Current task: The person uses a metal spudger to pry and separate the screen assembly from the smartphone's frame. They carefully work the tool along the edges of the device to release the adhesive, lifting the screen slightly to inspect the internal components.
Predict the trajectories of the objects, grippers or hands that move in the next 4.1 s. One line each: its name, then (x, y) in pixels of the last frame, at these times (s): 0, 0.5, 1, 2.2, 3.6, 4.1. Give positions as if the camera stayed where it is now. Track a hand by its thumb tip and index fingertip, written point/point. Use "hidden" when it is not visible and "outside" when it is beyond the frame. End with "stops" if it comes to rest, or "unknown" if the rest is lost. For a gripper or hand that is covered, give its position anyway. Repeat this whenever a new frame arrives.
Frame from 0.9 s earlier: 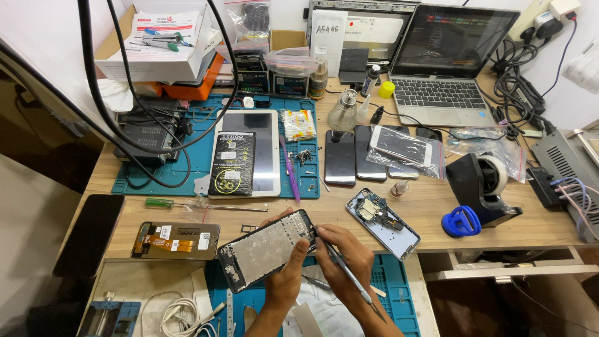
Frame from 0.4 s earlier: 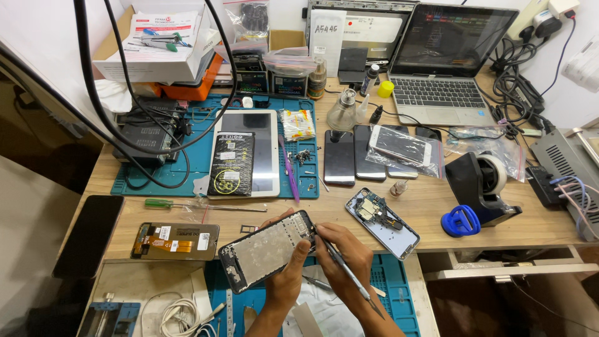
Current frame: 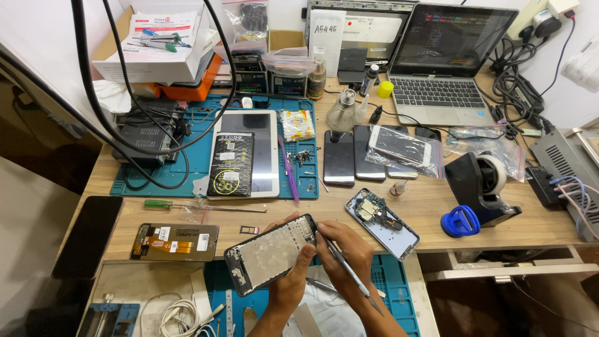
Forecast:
black smartphone frame with silver plate: (271, 254) (277, 253) (280, 253) (284, 256) (270, 247) (286, 250)
metal spudger: (349, 269) (370, 250) (376, 245) (379, 256) (375, 262) (372, 247)
left hand: (311, 243)/(291, 218) (310, 248)/(302, 228) (315, 250)/(302, 222) (322, 248)/(309, 222) (283, 242)/(286, 225) (259, 236)/(299, 223)
right hand: (317, 234)/(318, 228) (329, 234)/(324, 224) (334, 233)/(332, 229) (335, 231)/(333, 232) (328, 245)/(325, 240) (324, 233)/(318, 228)

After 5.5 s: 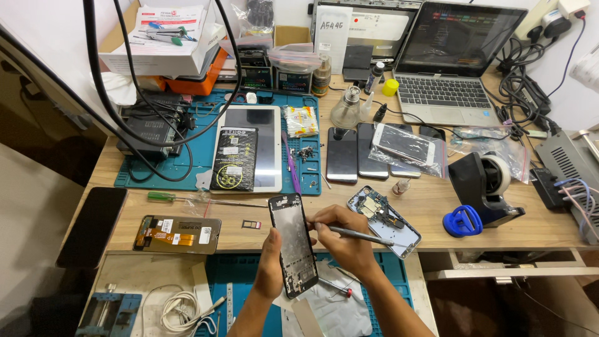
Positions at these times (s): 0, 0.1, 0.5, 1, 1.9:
black smartphone frame with silver plate: (293, 244) (290, 244) (281, 236) (270, 231) (268, 231)
metal spudger: (358, 235) (357, 238) (353, 247) (351, 257) (353, 262)
left hand: (273, 230)/(307, 223) (270, 230)/(304, 222) (260, 225)/(296, 215) (246, 224)/(273, 204) (243, 226)/(271, 204)
right hand: (318, 225)/(314, 227) (316, 229)/(312, 232) (309, 236)/(309, 241) (309, 249)/(309, 252) (307, 248)/(305, 247)

